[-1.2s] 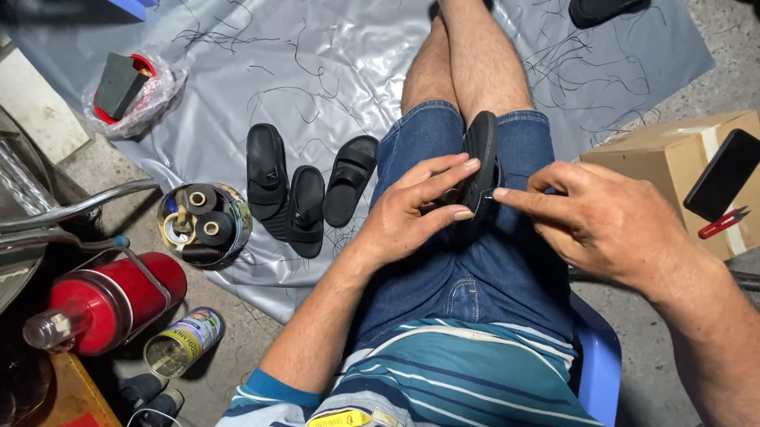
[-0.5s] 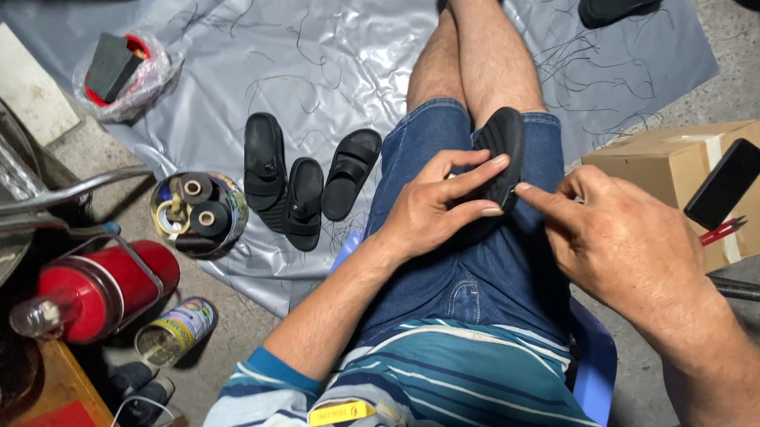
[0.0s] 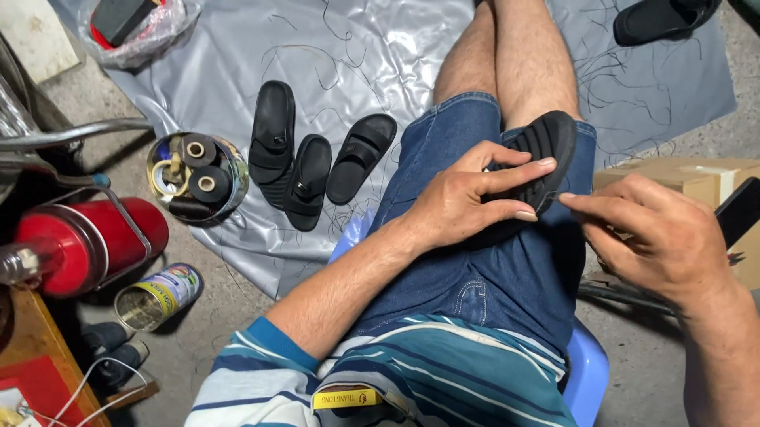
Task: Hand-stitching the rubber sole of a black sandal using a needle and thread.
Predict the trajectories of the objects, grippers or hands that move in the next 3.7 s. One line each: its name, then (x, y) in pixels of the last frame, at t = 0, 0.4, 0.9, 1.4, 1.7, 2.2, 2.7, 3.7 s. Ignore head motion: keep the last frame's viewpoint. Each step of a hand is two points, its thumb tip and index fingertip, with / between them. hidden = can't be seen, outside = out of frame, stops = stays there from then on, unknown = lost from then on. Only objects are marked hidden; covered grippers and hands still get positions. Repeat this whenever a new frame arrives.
black rubber sandal: (532, 171) (540, 164) (562, 176) (541, 180) (545, 181) (532, 188) (549, 180) (536, 192)
stitching needle awl: (556, 197) (564, 192) (592, 207) (558, 204) (556, 204) (592, 232) (629, 261) (557, 271)
black stitching thread: hidden hidden hidden (539, 225) (535, 202) (553, 210) (572, 219) (529, 233)
left hand: (530, 215)/(545, 169) (545, 214)/(559, 160) (559, 222)/(570, 167) (520, 244)/(529, 238) (524, 213)/(524, 188) (504, 213)/(549, 177) (544, 226)/(554, 216) (487, 224)/(498, 226)
right hand: (588, 213)/(564, 194) (585, 195)/(575, 192) (604, 220)/(602, 210) (569, 225)/(565, 206) (564, 228)/(565, 206) (663, 249)/(620, 199) (596, 281)/(602, 223) (530, 263)/(529, 261)

